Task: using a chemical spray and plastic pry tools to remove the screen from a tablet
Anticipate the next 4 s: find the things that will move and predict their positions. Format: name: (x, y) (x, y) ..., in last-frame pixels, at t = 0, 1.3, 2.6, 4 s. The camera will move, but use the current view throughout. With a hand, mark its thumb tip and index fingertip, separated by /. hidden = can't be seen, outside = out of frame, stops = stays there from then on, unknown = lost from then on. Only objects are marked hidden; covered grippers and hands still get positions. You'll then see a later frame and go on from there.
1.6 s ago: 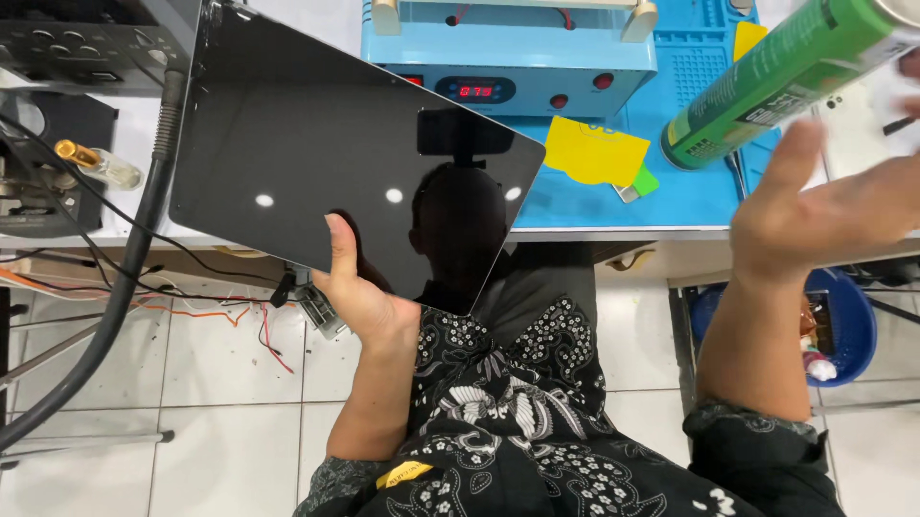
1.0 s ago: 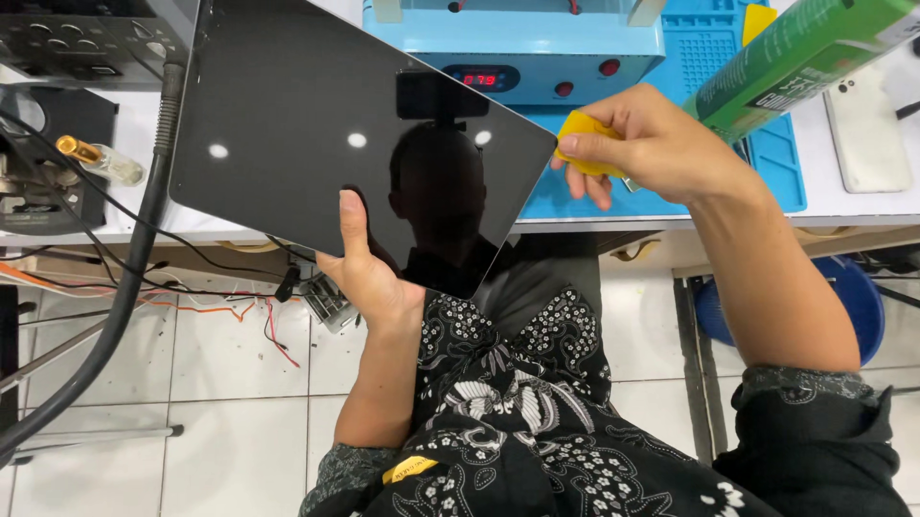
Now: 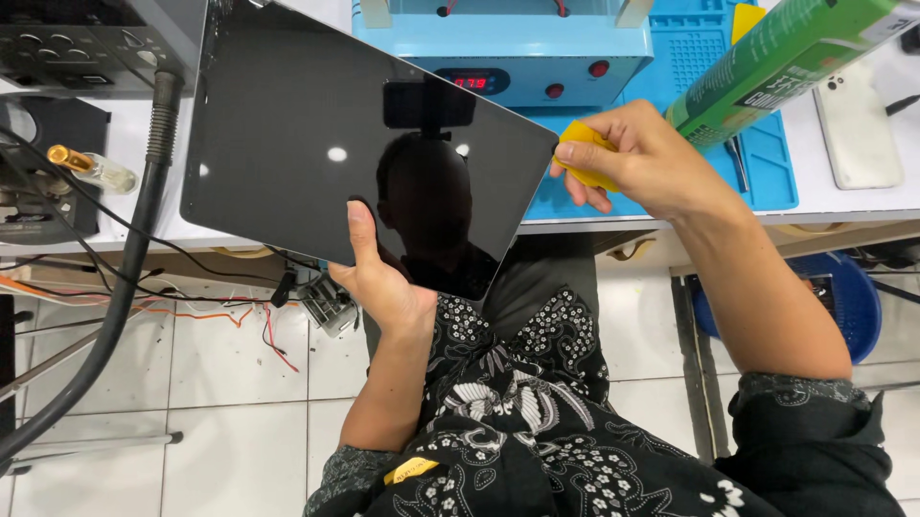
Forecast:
yellow plastic pry card: (589, 154) (589, 164) (584, 174) (578, 186)
left hand: (351, 213)/(332, 238) (358, 233)/(333, 217) (357, 228)/(332, 227) (355, 227)/(329, 230)
right hand: (551, 148)/(558, 184) (552, 163)/(566, 201) (547, 174)/(558, 211) (542, 183)/(553, 218)

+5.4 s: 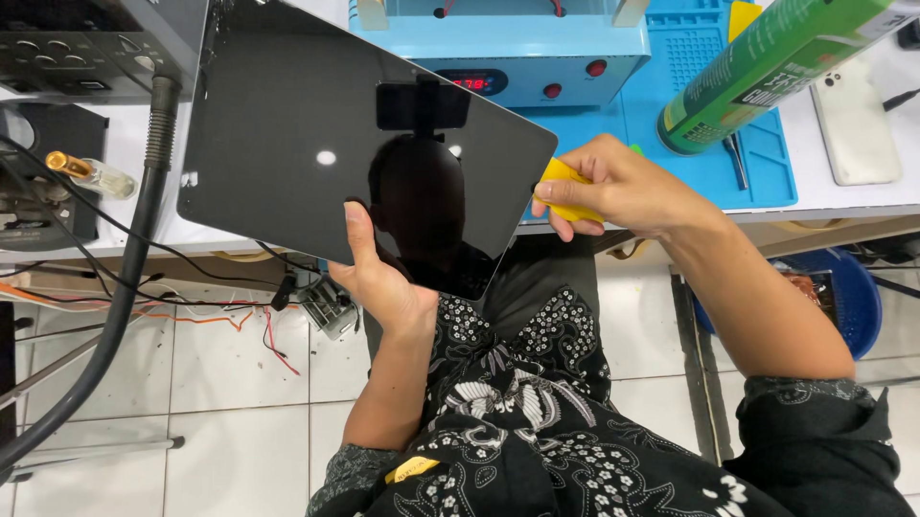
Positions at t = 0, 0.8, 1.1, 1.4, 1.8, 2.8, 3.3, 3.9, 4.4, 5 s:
black tablet with cracked screen: (358, 148) (364, 149) (361, 148) (363, 146) (364, 147) (361, 147) (365, 148) (376, 146) (421, 174) (410, 177)
yellow plastic pry card: (569, 188) (571, 193) (570, 198) (570, 199) (568, 204) (561, 211) (561, 213) (593, 158) (643, 155) (606, 145)
green spray can: (779, 72) (779, 72) (779, 72) (779, 72) (779, 72) (779, 72) (779, 72) (771, 69) (811, 146) (683, 245)
left hand: (351, 224)/(329, 236) (359, 220)/(332, 227) (361, 225)/(334, 213) (362, 222)/(333, 226) (359, 218)/(334, 235) (350, 213)/(328, 230) (351, 210)/(333, 227) (358, 203)/(347, 210) (419, 229)/(368, 204) (422, 230)/(380, 208)
right hand: (532, 189)/(547, 226) (540, 189)/(540, 219) (544, 194)/(549, 226) (536, 195)/(541, 227) (533, 200)/(538, 232) (527, 208)/(531, 237) (529, 210)/(531, 239) outside (805, 123)/(881, 43) (612, 218)/(646, 128)

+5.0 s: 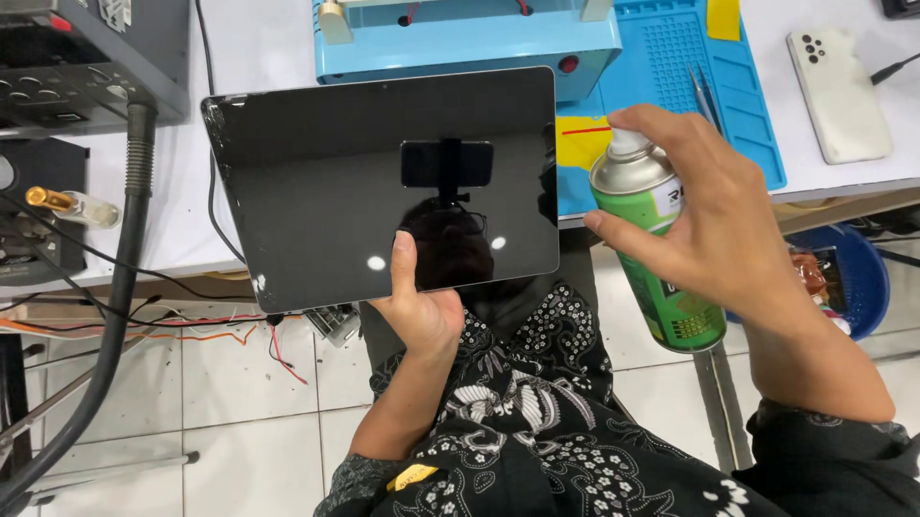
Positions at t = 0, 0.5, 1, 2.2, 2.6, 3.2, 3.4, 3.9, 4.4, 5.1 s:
black tablet with cracked screen: (388, 187) (386, 186) (387, 187) (394, 189) (394, 192) (395, 193) (399, 194) (377, 179) (345, 165) (349, 171)
yellow plastic pry card: (584, 142) (580, 140) (578, 142) (587, 143) (594, 141) (602, 154) (598, 168) (572, 176) (550, 187) (549, 192)
green spray can: (658, 244) (653, 244) (649, 245) (652, 244) (768, 75) (701, 42) stops
left hand: (404, 239)/(361, 220) (401, 239)/(357, 221) (399, 240)/(357, 222) (401, 240)/(354, 224) (392, 241)/(346, 223) (390, 242)/(342, 224) (390, 243)/(351, 226) (379, 231)/(385, 225) (340, 224)/(364, 192) (337, 231)/(335, 209)
right hand: (589, 218)/(616, 125) (585, 219)/(615, 127) (581, 221)/(610, 127) (600, 216)/(634, 117) outside unknown

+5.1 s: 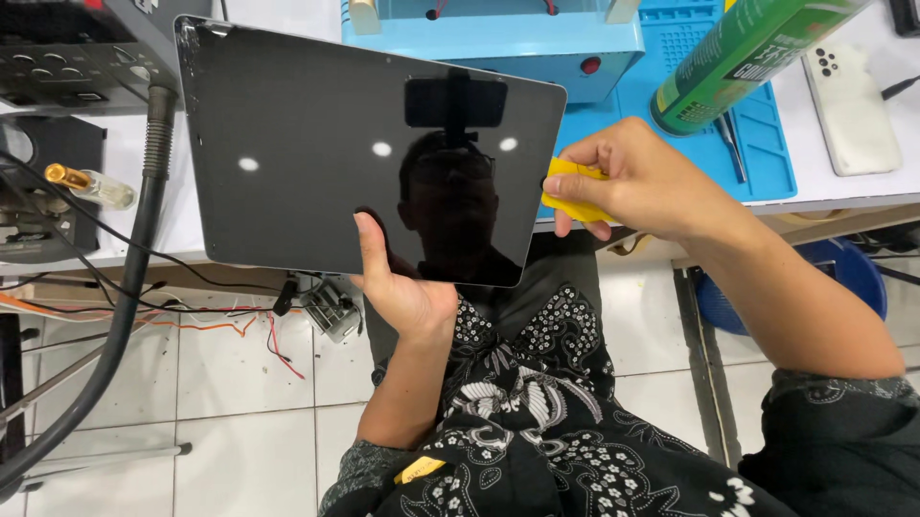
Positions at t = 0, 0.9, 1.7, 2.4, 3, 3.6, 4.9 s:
black tablet with cracked screen: (371, 158) (371, 163) (381, 174) (380, 172) (381, 175) stops
yellow plastic pry card: (576, 191) (579, 178) (661, 126) (642, 138) (640, 138) (628, 152) (641, 147)
left hand: (357, 218)/(353, 196) (369, 224)/(343, 198) (378, 243)/(338, 231) (378, 245)/(339, 243) (382, 246)/(338, 226) stops
right hand: (550, 191)/(552, 223) (559, 178)/(561, 208) (643, 114)/(630, 122) (607, 131)/(604, 141) (604, 130)/(603, 132) (600, 136)/(598, 130) (597, 146)/(603, 175)

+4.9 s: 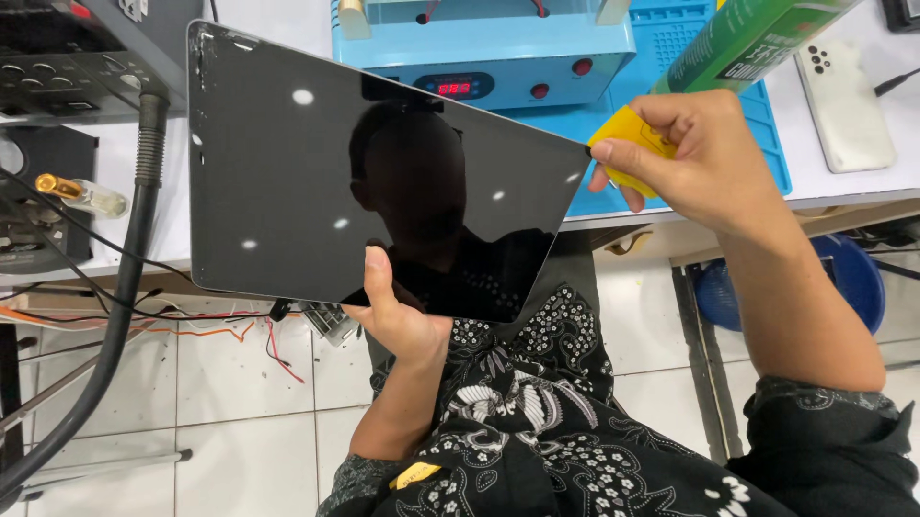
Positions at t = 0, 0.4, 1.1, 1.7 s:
yellow plastic pry card: (631, 148) (621, 164) (605, 183) (606, 185)
right hand: (587, 147)/(594, 177) (584, 153)/(592, 177) (581, 157)/(569, 177) (581, 154)/(571, 166)

